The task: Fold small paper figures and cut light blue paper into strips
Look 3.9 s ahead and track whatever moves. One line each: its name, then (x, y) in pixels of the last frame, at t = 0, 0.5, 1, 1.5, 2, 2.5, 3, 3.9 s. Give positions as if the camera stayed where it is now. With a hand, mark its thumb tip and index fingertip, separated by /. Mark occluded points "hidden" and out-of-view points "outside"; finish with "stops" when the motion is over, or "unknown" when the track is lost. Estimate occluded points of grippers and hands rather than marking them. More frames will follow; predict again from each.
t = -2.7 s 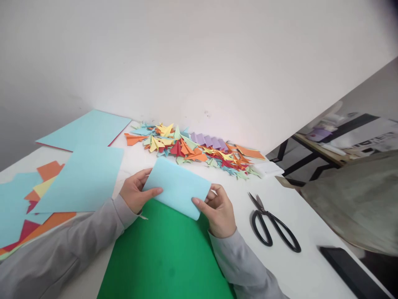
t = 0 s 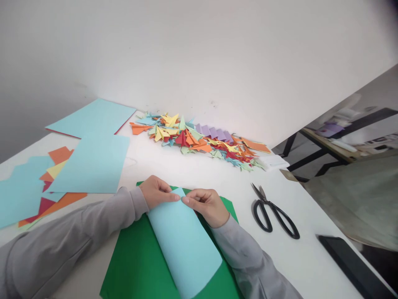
light blue paper sheet: (184, 241) (185, 243) (184, 243) (179, 195) (177, 186) (176, 183) (176, 187) (175, 191)
left hand: (181, 199)/(173, 202) (180, 196)/(177, 202) (180, 193)/(176, 200) (167, 166)/(166, 169) (160, 162)/(158, 162) (158, 163)/(158, 164) (160, 165)/(158, 167) (159, 167)/(159, 168)
right hand: (182, 198)/(185, 206) (180, 202)/(184, 207) (180, 201)/(184, 208) (194, 189)/(195, 186) (197, 182)/(198, 186) (196, 181)/(198, 192) (197, 182)/(200, 191) (200, 181)/(199, 187)

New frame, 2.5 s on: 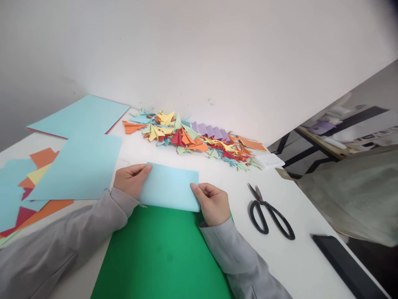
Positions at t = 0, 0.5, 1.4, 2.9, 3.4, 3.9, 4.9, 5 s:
light blue paper sheet: (170, 187) (170, 191) (169, 196) (168, 190) (172, 190) (176, 189) (174, 210) (174, 211)
left hand: (151, 166)/(151, 166) (153, 168)/(151, 169) (152, 170)/(152, 170) (151, 166)/(150, 165) (157, 169)/(151, 155) (161, 181)/(162, 173) (172, 223)/(181, 212) (174, 224)/(181, 213)
right hand: (191, 184)/(194, 195) (193, 186)/(196, 194) (196, 184)/(195, 190) (185, 198)/(183, 184) (192, 192)/(193, 181) (194, 190)/(195, 180) (191, 207)/(184, 201) (191, 207)/(184, 201)

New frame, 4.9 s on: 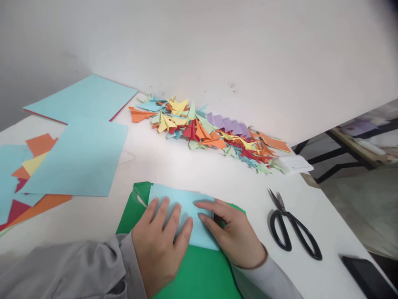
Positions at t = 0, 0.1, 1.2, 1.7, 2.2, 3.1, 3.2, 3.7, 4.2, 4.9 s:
left hand: (181, 232)/(192, 219) (183, 233)/(192, 220) (189, 243)/(193, 220) (190, 246)/(193, 226) (192, 248)/(194, 226) (192, 251)/(194, 226) stops
right hand: (203, 213)/(195, 205) (203, 213)/(195, 205) (211, 231)/(209, 218) (209, 235)/(204, 226) (208, 237)/(204, 226) (208, 237)/(204, 228) (208, 236)/(204, 228) (208, 234)/(205, 228) (208, 233)/(204, 224) (207, 234)/(204, 228)

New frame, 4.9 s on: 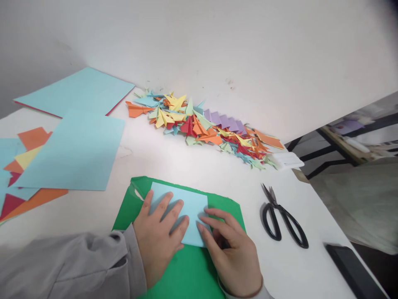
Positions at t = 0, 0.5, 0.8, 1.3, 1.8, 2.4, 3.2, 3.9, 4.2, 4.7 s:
left hand: (185, 243)/(190, 219) (186, 242)/(192, 222) (186, 242)/(192, 223) (186, 244)/(191, 221) (190, 269)/(191, 221) (188, 293)/(199, 237) (183, 280)/(196, 235) outside/(195, 239) outside/(190, 244) (136, 276)/(149, 241)
right hand: (202, 225)/(200, 220) (203, 227)/(200, 221) (203, 225)/(201, 219) (203, 224)/(200, 219) (199, 228)/(193, 217) (201, 222)/(195, 210) (195, 220)/(201, 202) (194, 221)/(201, 201) stops

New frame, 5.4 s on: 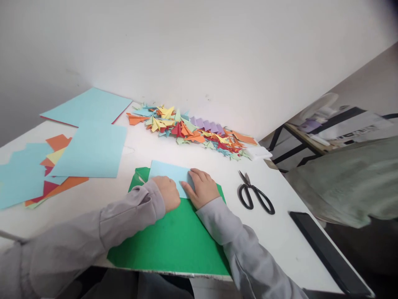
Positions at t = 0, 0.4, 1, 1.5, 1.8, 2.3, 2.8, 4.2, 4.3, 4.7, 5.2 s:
light blue paper sheet: (171, 179) (159, 170) (168, 158) (166, 155) (168, 157) (178, 157) (189, 153) (165, 154) (170, 158) (178, 154) (181, 160)
right hand: (182, 182)/(187, 172) (179, 183)/(173, 176) (177, 169)/(173, 170) (192, 168)/(188, 166) (185, 170)/(181, 163) (189, 167)/(183, 164) (199, 162)/(194, 160) (190, 168)/(185, 161) (181, 172)/(175, 167) (197, 164)/(191, 161) (203, 156)/(198, 157)

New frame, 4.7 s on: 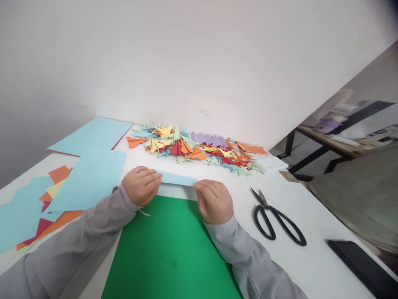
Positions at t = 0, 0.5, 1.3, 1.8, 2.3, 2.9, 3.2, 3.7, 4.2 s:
light blue paper sheet: (177, 179) (180, 186) (182, 192) (180, 185) (179, 185) (183, 177) (181, 183) (175, 198) (174, 194)
left hand: (159, 184)/(163, 182) (151, 164)/(163, 165) (166, 183)/(168, 178) (165, 180)/(165, 174) (161, 179)/(162, 171) (161, 173)/(160, 174) (160, 172)/(156, 177) (161, 177)/(156, 181) (164, 177)/(162, 179)
right hand: (198, 189)/(192, 186) (203, 181)/(199, 181) (206, 175)/(203, 176) (196, 184)/(202, 170) (197, 184)/(200, 171) (200, 181)/(205, 205) (198, 182)/(204, 207) (197, 184)/(195, 187) (192, 190)/(192, 194)

